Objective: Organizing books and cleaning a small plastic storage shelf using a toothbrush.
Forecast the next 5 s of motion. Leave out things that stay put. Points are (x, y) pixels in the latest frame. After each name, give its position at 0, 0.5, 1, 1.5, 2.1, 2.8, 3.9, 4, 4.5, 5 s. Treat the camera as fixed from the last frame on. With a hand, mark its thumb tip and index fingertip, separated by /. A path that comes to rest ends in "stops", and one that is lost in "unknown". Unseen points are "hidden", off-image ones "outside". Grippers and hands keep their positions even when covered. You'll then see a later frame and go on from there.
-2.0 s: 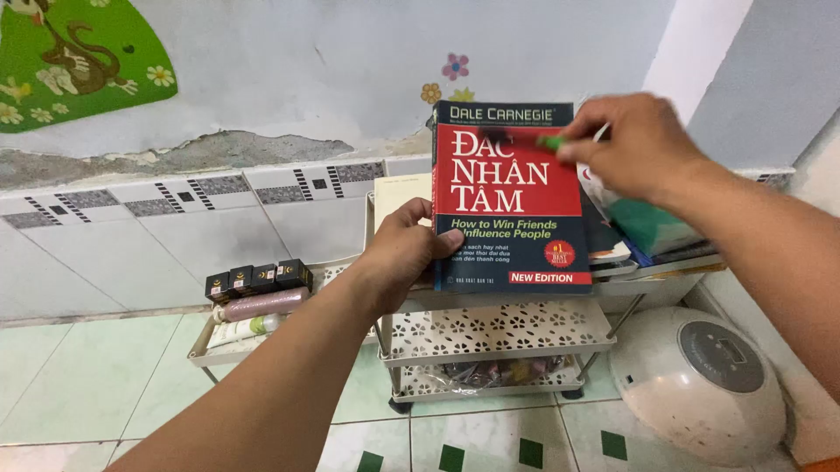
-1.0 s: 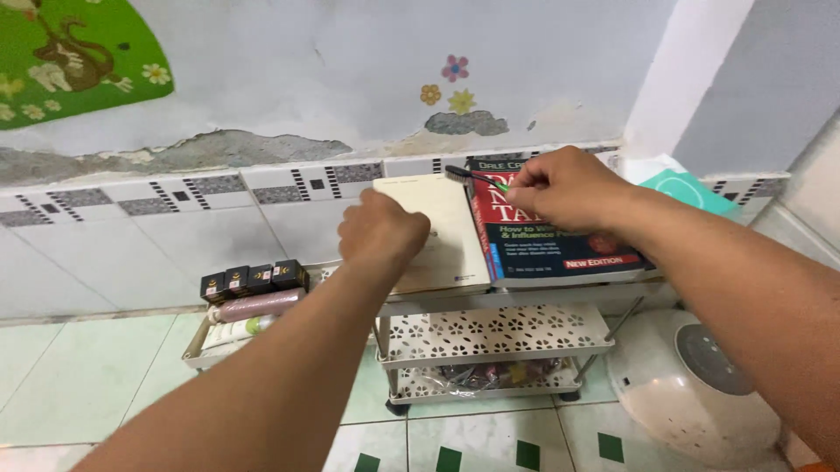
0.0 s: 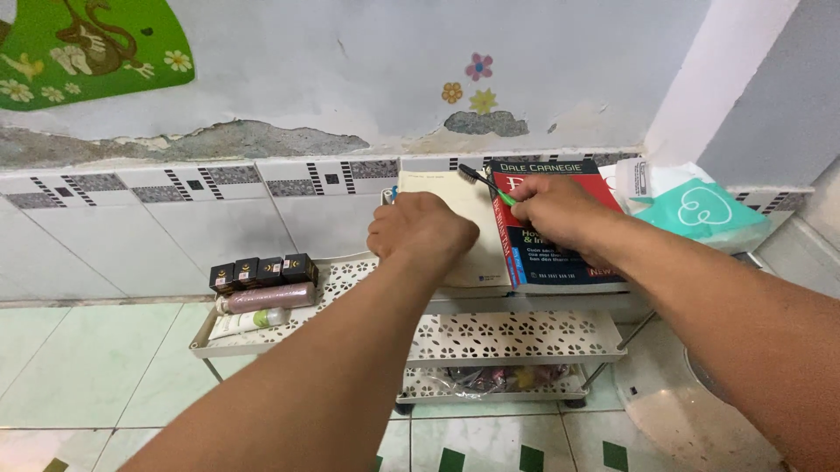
green and black toothbrush: (504, 197) (493, 166) (425, 156) (441, 171) (441, 171) (463, 166) (430, 160) (424, 165) (424, 166) (459, 149)
cream Stop Overthinking book: (453, 229) (376, 213) (276, 254) (337, 264) (328, 268) (328, 268) (328, 268) (328, 268) hidden hidden
black Ly Quang Dieu book: hidden (468, 232) (468, 232) (468, 232) (468, 232) (462, 241) (317, 224) (328, 252) (355, 281) (326, 266)
left hand: (455, 227)/(404, 214) (381, 220)/(374, 218) (296, 276)/(289, 267) (336, 300)/(327, 301) (344, 274)/(343, 280) (470, 216)/(433, 226) (303, 226)/(299, 228) (315, 253)/(310, 257) (345, 286)/(339, 290) (408, 219)/(401, 217)
right hand: (515, 211)/(505, 210) (495, 187)/(502, 190) (423, 172)/(431, 174) (439, 183)/(445, 181) (439, 187)/(449, 183) (456, 184)/(455, 191) (424, 176)/(417, 179) (419, 181)/(413, 185) (419, 181)/(413, 188) (452, 168)/(441, 173)

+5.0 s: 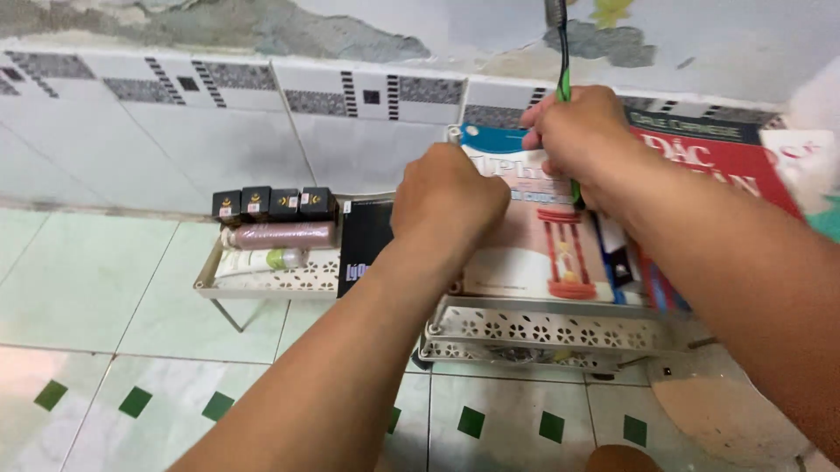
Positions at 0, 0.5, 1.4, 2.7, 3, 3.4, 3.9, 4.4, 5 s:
green and black toothbrush: (564, 89) (624, 107) (535, 119) (593, 103) (591, 100) (577, 113) (581, 47) (552, 54) (512, 78)
pink hourglass book: (532, 216) (563, 202) (367, 208) (385, 247) stops
white Cialdini book: hidden hidden (527, 213) (531, 218) (528, 217) (533, 226) (516, 182) (478, 179) (318, 149)
left hand: (485, 185)/(471, 179) (563, 186)/(525, 188) (341, 214)/(337, 220) (531, 208)/(518, 196) (542, 189)/(546, 172) (556, 166)/(552, 174) (474, 104)/(477, 119) (470, 143)/(462, 130) (287, 138)/(289, 153)
right hand: (548, 116)/(529, 121) (598, 134)/(575, 141) (508, 136)/(508, 148) (567, 149)/(553, 133) (563, 145)/(549, 130) (555, 150)/(549, 165) (549, 92)/(536, 83) (533, 75)/(512, 83) (495, 110)/(481, 110)

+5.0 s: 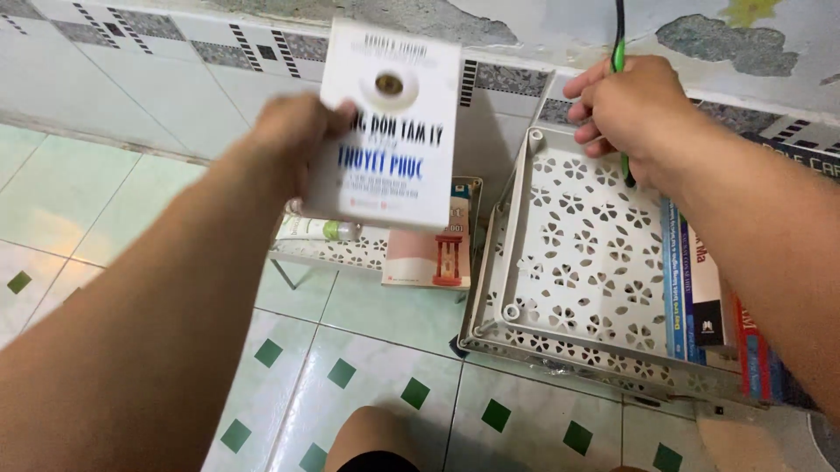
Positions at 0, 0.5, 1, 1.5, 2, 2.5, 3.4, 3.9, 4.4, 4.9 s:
green and black toothbrush: (618, 59) (574, 107) (565, 117) (703, 30) outside outside (570, 131) (699, 67) outside outside
red and navy Dale Carnegie book: (794, 262) (794, 262) (794, 262) (794, 262) outside outside (428, 197) (466, 244) stops
white Cialdini book: (386, 125) (419, 218) (415, 227) (447, 240) (447, 240) (447, 240) hidden hidden hidden hidden
books with red-topped portrait cover: hidden hidden hidden hidden hidden hidden outside outside (818, 224) (727, 208)
left hand: (354, 108)/(355, 124) (399, 203)/(401, 216) (388, 216)/(381, 223) (450, 49)/(457, 33) (803, 218)/(747, 225) outside (394, 195)/(383, 206) (483, 97)/(489, 76) (837, 180)/(784, 191) (697, 186)/(672, 178)
right hand: (589, 96)/(572, 94) (562, 136)/(545, 141) (556, 144)/(544, 147) (675, 67)/(636, 61) outside outside (570, 162)/(564, 169) (671, 107)/(643, 101) outside (826, 160)/(804, 177)

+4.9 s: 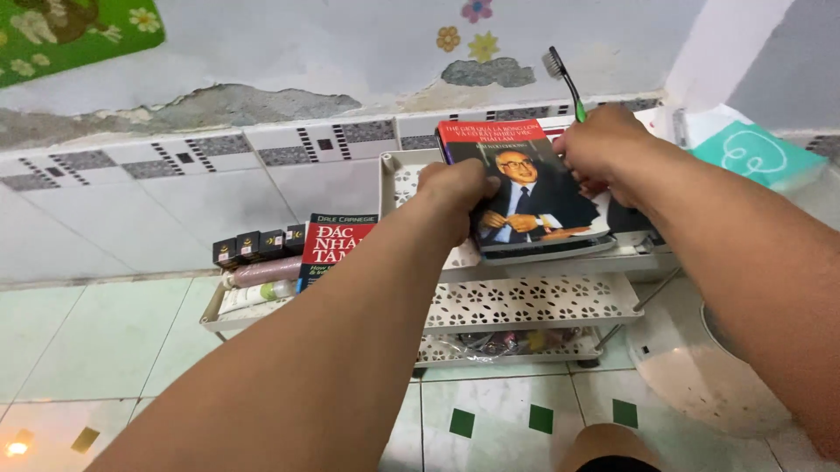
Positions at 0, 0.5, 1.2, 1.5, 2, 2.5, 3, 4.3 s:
green and black toothbrush: (580, 111) (417, 113) (429, 145) (570, 93) (605, 133) (624, 112) (457, 90) hidden
books with red-topped portrait cover: (525, 187) (313, 127) (335, 235) (335, 235) (335, 235) (335, 235) (335, 235) hidden
book stack with Jack Ma cover: (617, 177) (617, 177) (617, 177) (617, 177) (565, 187) (557, 164) (325, 120) (348, 235)
teal and white tissue pack: (748, 151) (748, 151) (748, 151) (748, 151) (748, 151) (748, 151) hidden (747, 172)
left hand: (491, 178)/(484, 178) (274, 136)/(277, 144) (304, 209)/(292, 210) (448, 144)/(449, 154) (582, 170)/(567, 177) (553, 156)/(560, 157) (289, 95)/(320, 111) (573, 128)/(556, 139)
right hand: (563, 143)/(563, 156) (409, 139)/(393, 134) (427, 170)/(413, 171) (560, 118)/(545, 118) (603, 160)/(610, 166) (602, 140)/(585, 142) (427, 102)/(416, 94) (759, 61)/(770, 67)

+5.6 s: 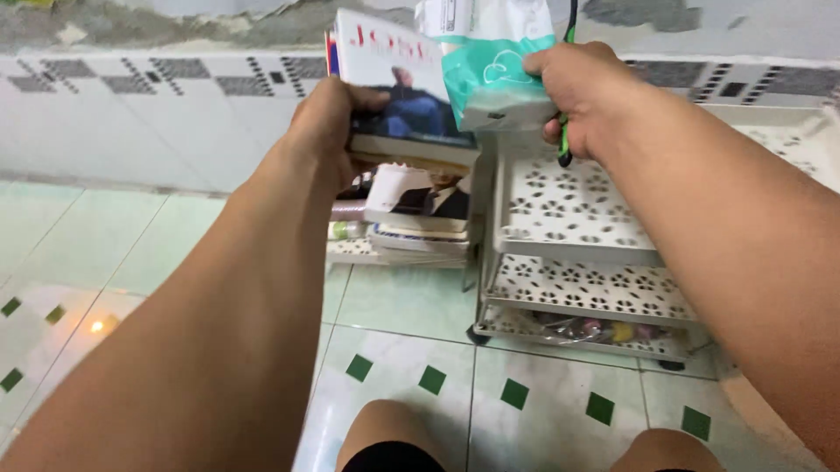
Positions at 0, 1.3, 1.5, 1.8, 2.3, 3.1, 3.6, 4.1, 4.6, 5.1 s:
green and black toothbrush: (570, 45) (622, 160) (585, 156) (598, 170) (648, 176) (779, 179) (674, 175) (610, 199) (630, 155) (568, 168)
book stack with Jose cover: (400, 89) (402, 178) (402, 188) stops
teal and white tissue pack: (496, 72) (433, 130) (430, 135) (436, 149) stops
left hand: (382, 93)/(390, 93) (449, 184)/(444, 163) (451, 177)/(441, 152) (507, 153)/(499, 121) (517, 189)/(505, 189) (497, 183)/(500, 190) (499, 182)/(495, 189) (490, 146)/(486, 169) (462, 165)/(468, 192) (461, 186)/(481, 203)
right hand: (529, 58)/(528, 70) (636, 171)/(626, 172) (597, 168)/(591, 158) (612, 198)/(630, 162) (671, 207)/(676, 167) (764, 229)/(781, 213) (686, 208)/(691, 200) (650, 199)/(645, 200) (646, 168)/(655, 171) (587, 179)/(593, 188)

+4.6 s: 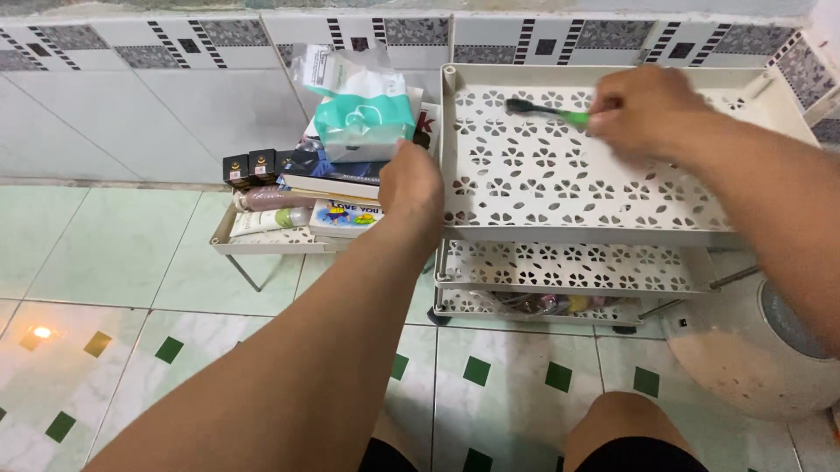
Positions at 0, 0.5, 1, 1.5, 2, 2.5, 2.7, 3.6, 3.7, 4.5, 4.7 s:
green and black toothbrush: (572, 118) (512, 135) (521, 198) (517, 184) (584, 141) (572, 148) (526, 162) (637, 145) (543, 159) (548, 110) (518, 126)
left hand: (401, 138)/(412, 168) (401, 161)/(426, 178) (397, 164)/(418, 183) (395, 166)/(415, 185) (422, 136)/(429, 164) (433, 139)/(432, 163) (435, 139)/(434, 161) stops
right hand: (589, 130)/(597, 133) (531, 146)/(537, 155) (538, 183)/(544, 188) (531, 170)/(536, 175) (587, 158)/(588, 162) (577, 166)/(586, 169) (538, 175)/(548, 180) (638, 163)/(644, 166) (563, 166)/(569, 171) (563, 125)/(567, 135) (533, 124)/(542, 135)

